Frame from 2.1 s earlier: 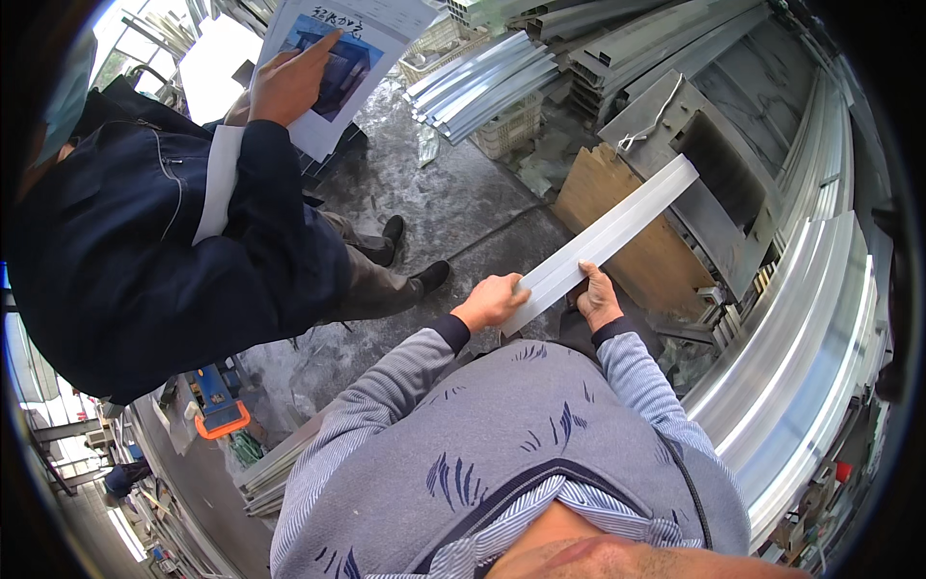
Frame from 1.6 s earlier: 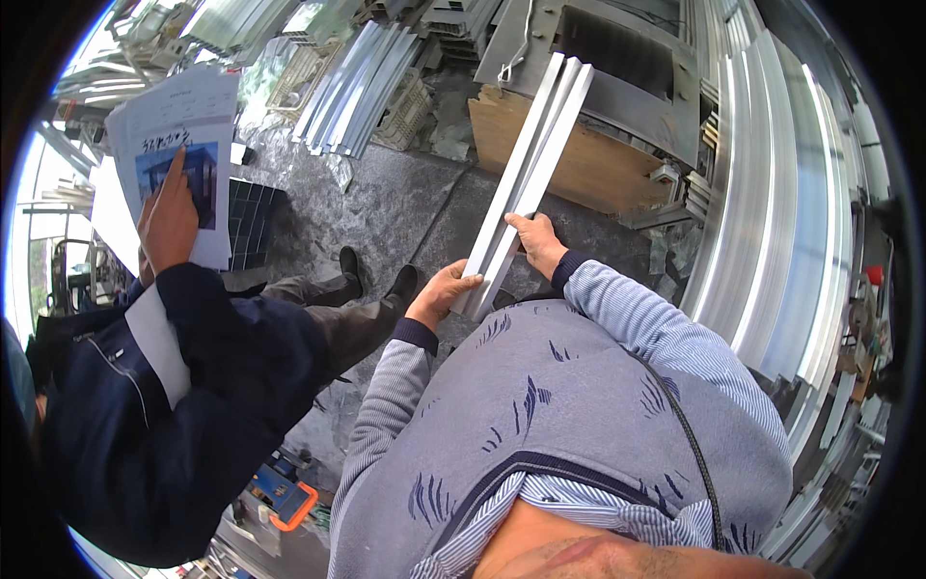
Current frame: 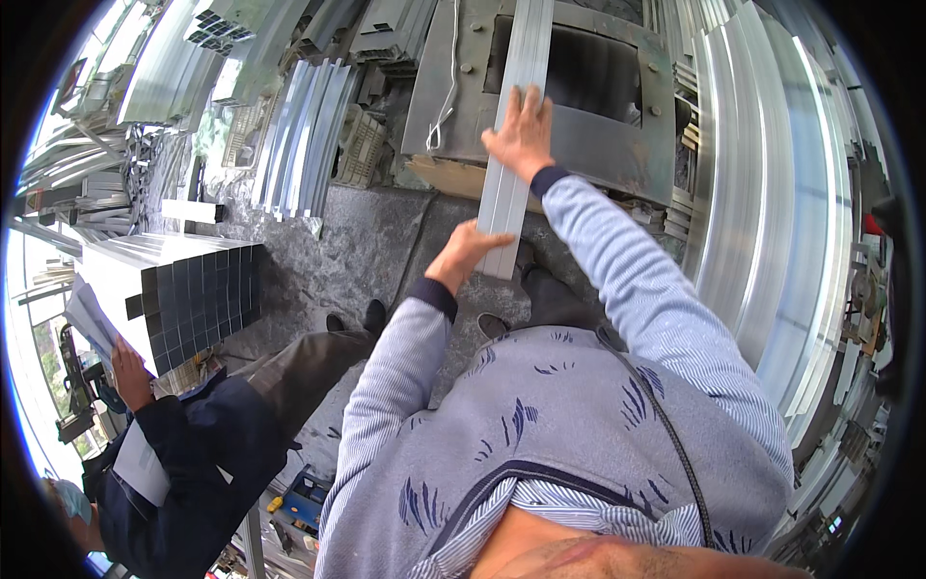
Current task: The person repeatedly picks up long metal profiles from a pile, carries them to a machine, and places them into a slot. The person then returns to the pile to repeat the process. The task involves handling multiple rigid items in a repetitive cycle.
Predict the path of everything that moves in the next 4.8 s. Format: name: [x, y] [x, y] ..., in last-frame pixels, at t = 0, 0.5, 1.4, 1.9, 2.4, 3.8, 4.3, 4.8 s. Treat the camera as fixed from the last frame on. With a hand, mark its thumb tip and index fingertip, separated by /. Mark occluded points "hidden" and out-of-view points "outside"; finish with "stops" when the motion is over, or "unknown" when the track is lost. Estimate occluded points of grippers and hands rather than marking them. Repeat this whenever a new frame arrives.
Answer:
long grooved aluminium profile: [518, 123] [514, 111] [509, 180] [531, 78] [524, 147] [522, 73] [512, 144] [493, 196]
left hand: [511, 242]/[507, 234] [509, 226]/[505, 216] [496, 330]/[493, 317] [529, 171]/[516, 170] [506, 274]/[502, 261] [520, 181]/[478, 158] [498, 295]/[465, 273] [479, 342]/[451, 327]
right hand: [490, 135]/[517, 95] [488, 119]/[510, 83] [477, 231]/[502, 191] [510, 68]/[534, 40] [493, 165]/[526, 126] [496, 74]/[519, 38] [481, 186]/[497, 143] [461, 254]/[475, 210]

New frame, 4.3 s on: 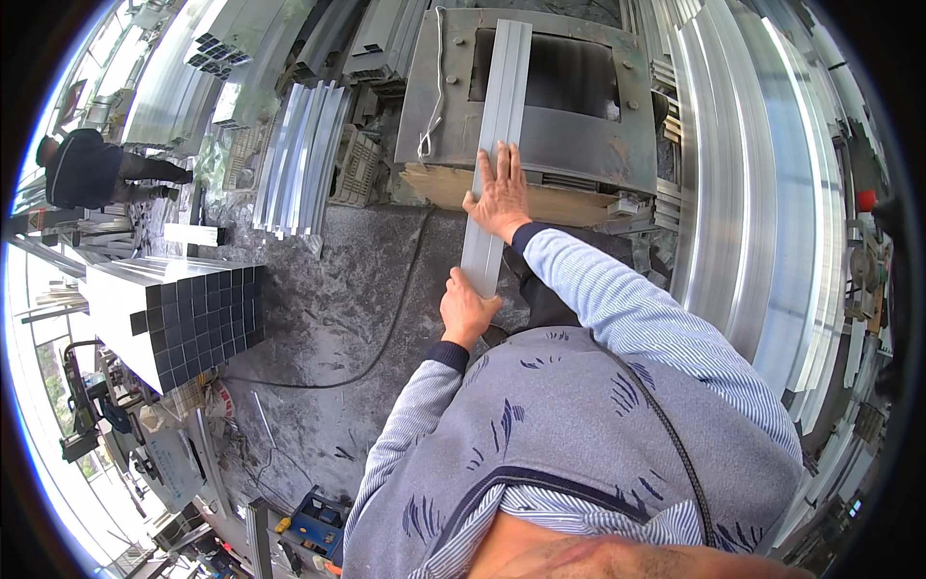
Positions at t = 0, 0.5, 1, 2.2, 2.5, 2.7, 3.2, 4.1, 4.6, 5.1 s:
long grooved aluminium profile: [498, 152] [484, 202] [502, 76] [487, 241] [478, 273] [460, 313] [435, 430] [504, 549] [492, 569] [472, 570]
left hand: [494, 298]/[461, 278] [478, 346]/[450, 333] [503, 178]/[465, 159] [477, 364]/[447, 344] [467, 388]/[437, 366] [474, 412]/[441, 398] [527, 479]/[504, 492] [527, 533]/[540, 524] [500, 560]/[514, 549] [478, 558]/[494, 556]
right hand: [471, 194]/[484, 152] [456, 261]/[466, 217] [481, 83]/[494, 52] [463, 270]/[476, 225] [494, 251]/[496, 227] [463, 258]/[457, 254] [422, 421]/[418, 413] [483, 399]/[483, 396] [423, 471]/[420, 464] [460, 467]/[454, 458]

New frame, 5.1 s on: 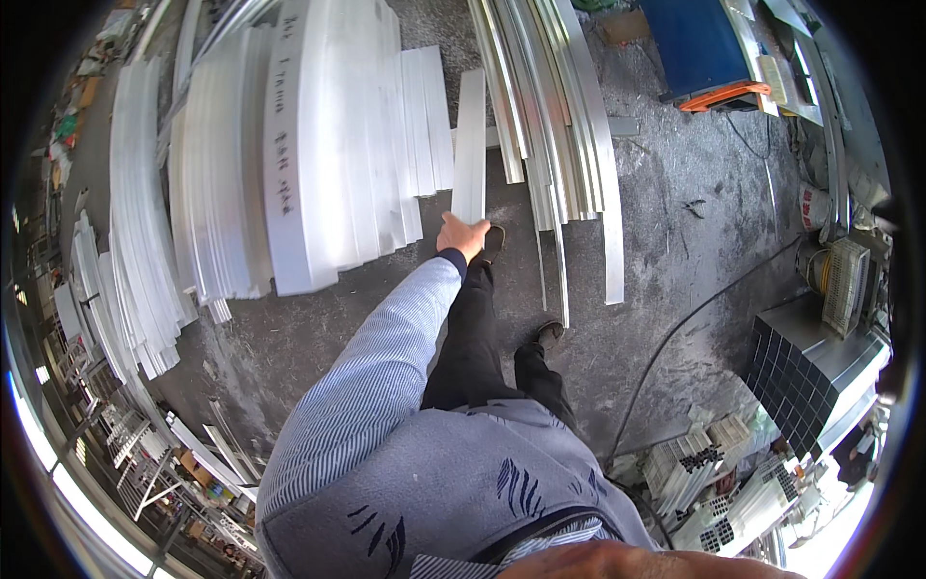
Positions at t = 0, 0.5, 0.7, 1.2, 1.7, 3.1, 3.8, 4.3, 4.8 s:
long grooved aluminium profile: [470, 146] [447, 105] [446, 112] [438, 124] [446, 119] hidden hidden hidden hidden
left hand: [485, 223]/[450, 219] [465, 162]/[435, 164] [462, 164]/[435, 169] [453, 182]/[422, 180] [456, 215]/[440, 205] [575, 424]/[577, 412] [626, 474]/[627, 464] [623, 489]/[625, 480] [661, 480]/[671, 468]
right hand: [582, 440]/[587, 431] [560, 474]/[564, 471] [551, 483]/[555, 482] [543, 498]/[545, 500] [523, 492]/[522, 492] [492, 480]/[494, 474] [561, 548]/[563, 545] [618, 556]/[622, 556] [613, 554]/[616, 552]

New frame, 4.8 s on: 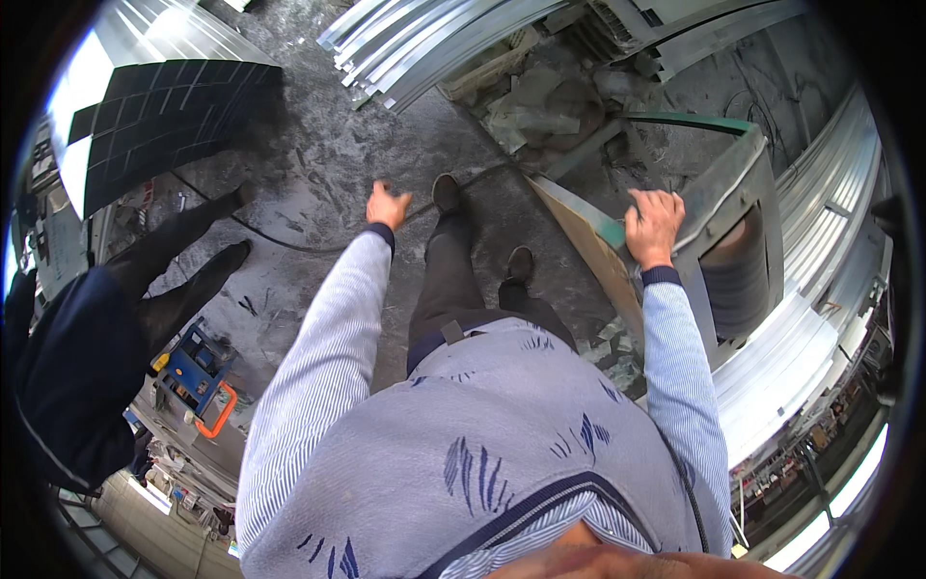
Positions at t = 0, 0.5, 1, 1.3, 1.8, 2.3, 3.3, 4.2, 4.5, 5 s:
long grooved aluminium profile: hidden [425, 55] [422, 58] [438, 58] [461, 77] [486, 91] [592, 170] [651, 316] [669, 323] [682, 317]
left hand: [410, 194]/[385, 182] [407, 89]/[376, 90] [381, 92]/[375, 99] [384, 106]/[387, 111] [415, 159]/[421, 165] [456, 212]/[465, 215] [548, 346]/[535, 319] [492, 407]/[479, 402] [506, 401]/[506, 375] [590, 394]/[583, 369]
right hand: [633, 208]/[633, 192] [639, 220]/[640, 202] [639, 223]/[641, 204] [639, 222]/[641, 203] [575, 165]/[596, 137] [465, 144]/[472, 136] [578, 286]/[597, 247] [518, 407]/[521, 377] [546, 397]/[550, 372] [634, 345]/[629, 327]

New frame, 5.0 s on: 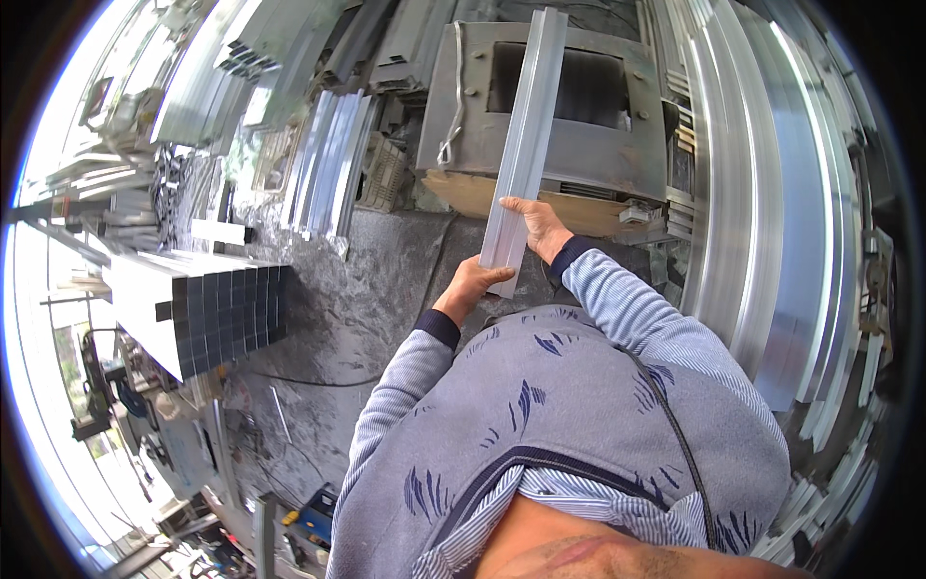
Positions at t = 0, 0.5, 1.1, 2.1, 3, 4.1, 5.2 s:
long grooved aluminium profile: [527, 148] [531, 91] [516, 151] [515, 122] [507, 154] [509, 144] [508, 199]
left hand: [515, 270]/[507, 263] [541, 186]/[532, 191] [522, 269]/[514, 264] [511, 244]/[508, 238] [509, 277]/[504, 270] [505, 233]/[522, 236] [509, 326]/[480, 311]
right hand: [502, 200]/[500, 199] [505, 119]/[522, 78] [494, 190]/[504, 148] [489, 161]/[501, 122] [484, 199]/[494, 156] [502, 154]/[528, 116] [481, 255]/[491, 211]

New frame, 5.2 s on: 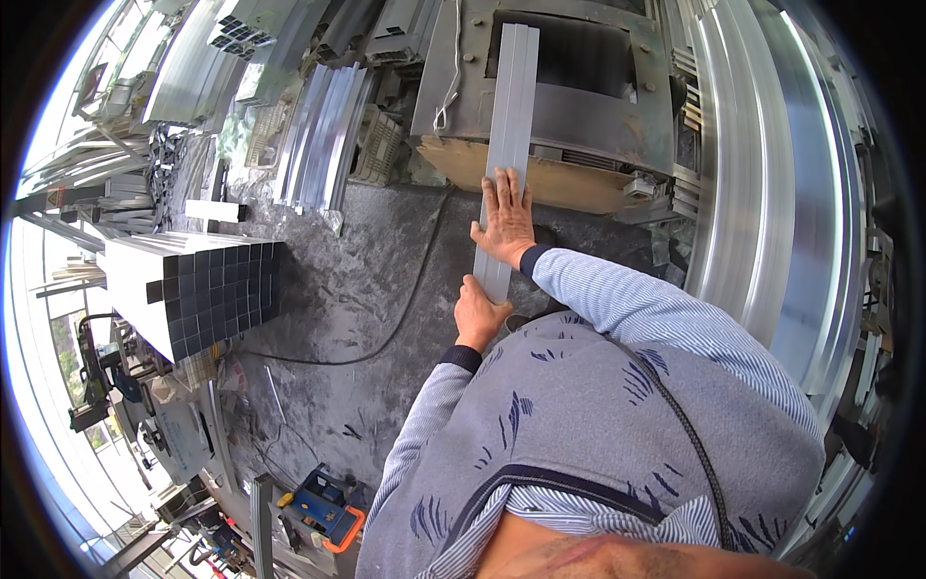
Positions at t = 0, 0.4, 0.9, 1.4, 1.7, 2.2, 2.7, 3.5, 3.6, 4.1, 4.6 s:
long grooved aluminium profile: [506, 166] [504, 166] [516, 45] [522, 107] [515, 168] [504, 230] [506, 232] [501, 232] [502, 232] [504, 230] [513, 219]
left hand: [506, 300]/[475, 284] [505, 307]/[474, 292] [522, 132]/[483, 111] [519, 244]/[486, 225] [509, 304]/[476, 284] [498, 351]/[464, 330] [473, 337]/[472, 327] [476, 341]/[482, 340] [476, 340]/[482, 338] [501, 354]/[494, 341] [510, 351]/[506, 341]
right hand: [477, 225]/[488, 179] [474, 237]/[484, 191] [491, 57]/[501, 25] [493, 160]/[500, 119] [483, 224]/[491, 181] [487, 267]/[501, 223] [494, 276]/[489, 272] [493, 281]/[502, 272] [494, 282]/[504, 270] [499, 285]/[511, 258] [484, 268]/[500, 215]

